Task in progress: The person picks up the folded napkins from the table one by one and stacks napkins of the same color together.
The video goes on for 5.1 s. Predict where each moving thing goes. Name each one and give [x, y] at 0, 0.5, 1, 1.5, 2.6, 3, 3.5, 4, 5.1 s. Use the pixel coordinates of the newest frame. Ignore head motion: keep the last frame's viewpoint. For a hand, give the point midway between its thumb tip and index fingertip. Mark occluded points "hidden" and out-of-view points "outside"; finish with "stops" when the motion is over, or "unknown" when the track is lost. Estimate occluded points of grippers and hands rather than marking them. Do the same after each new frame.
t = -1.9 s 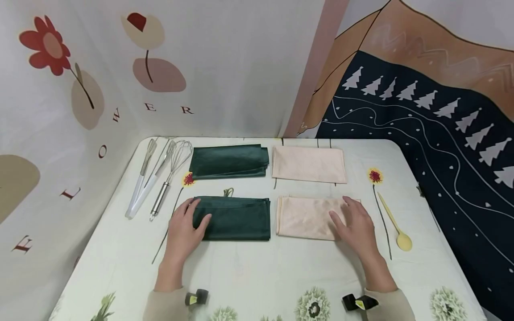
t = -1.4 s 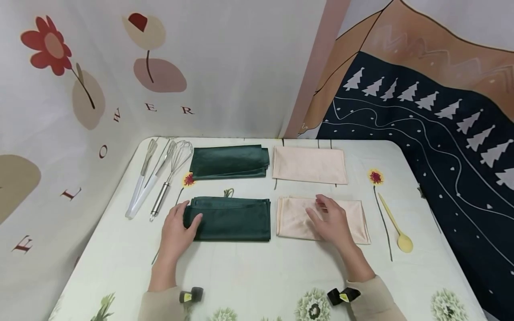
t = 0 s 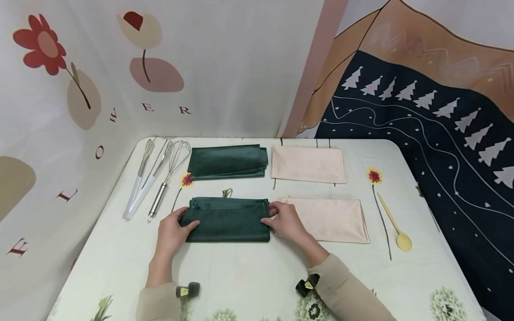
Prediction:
dark green folded napkin: [227, 220] [227, 220] [227, 219] [227, 220] [223, 220] [223, 220] [224, 222] [224, 220] [229, 187]
left hand: [184, 215] [186, 215] [186, 214] [186, 214] [182, 211] [183, 211] [179, 219] [180, 222] [186, 186]
right hand: [257, 215] [256, 215] [255, 216] [255, 212] [251, 210] [249, 209] [249, 224] [257, 223] [259, 187]

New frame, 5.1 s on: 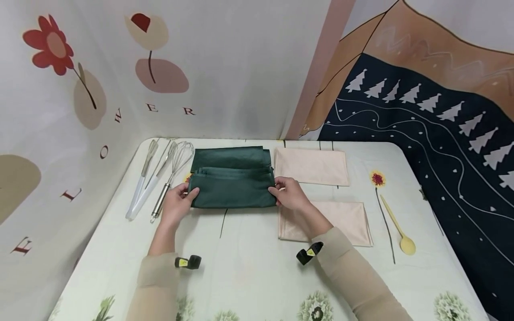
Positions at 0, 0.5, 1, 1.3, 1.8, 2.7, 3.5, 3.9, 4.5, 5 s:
dark green folded napkin: [232, 188] [234, 175] [233, 169] [232, 165] stops
left hand: [189, 187] [190, 175] [193, 168] [192, 164] [193, 159] [194, 159] [210, 169] [218, 177] [231, 189] [246, 195]
right hand: [263, 189] [262, 177] [260, 166] [259, 163] [259, 158] [271, 156] [286, 169] [293, 174] [304, 184] [316, 187]

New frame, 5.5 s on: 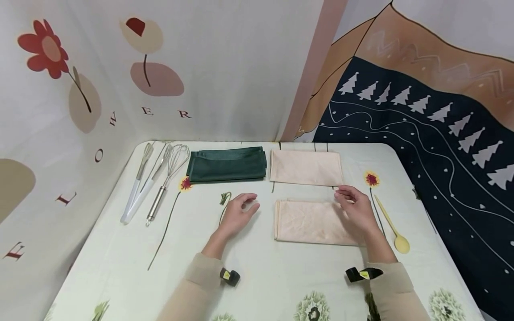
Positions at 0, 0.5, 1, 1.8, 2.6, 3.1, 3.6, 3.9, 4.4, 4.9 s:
peach folded napkin: [319, 223] [319, 223] [319, 223] [320, 223] [320, 224] [319, 225] [316, 214] [313, 204] [310, 186] [308, 172]
left hand: [251, 201] [258, 204] [264, 206] [272, 209] [284, 218] [279, 217] [275, 207] [271, 196] [267, 178] [268, 165]
right hand: [330, 191] [347, 197] [356, 202] [348, 219] [344, 220] [348, 221] [346, 211] [344, 201] [341, 184] [337, 170]

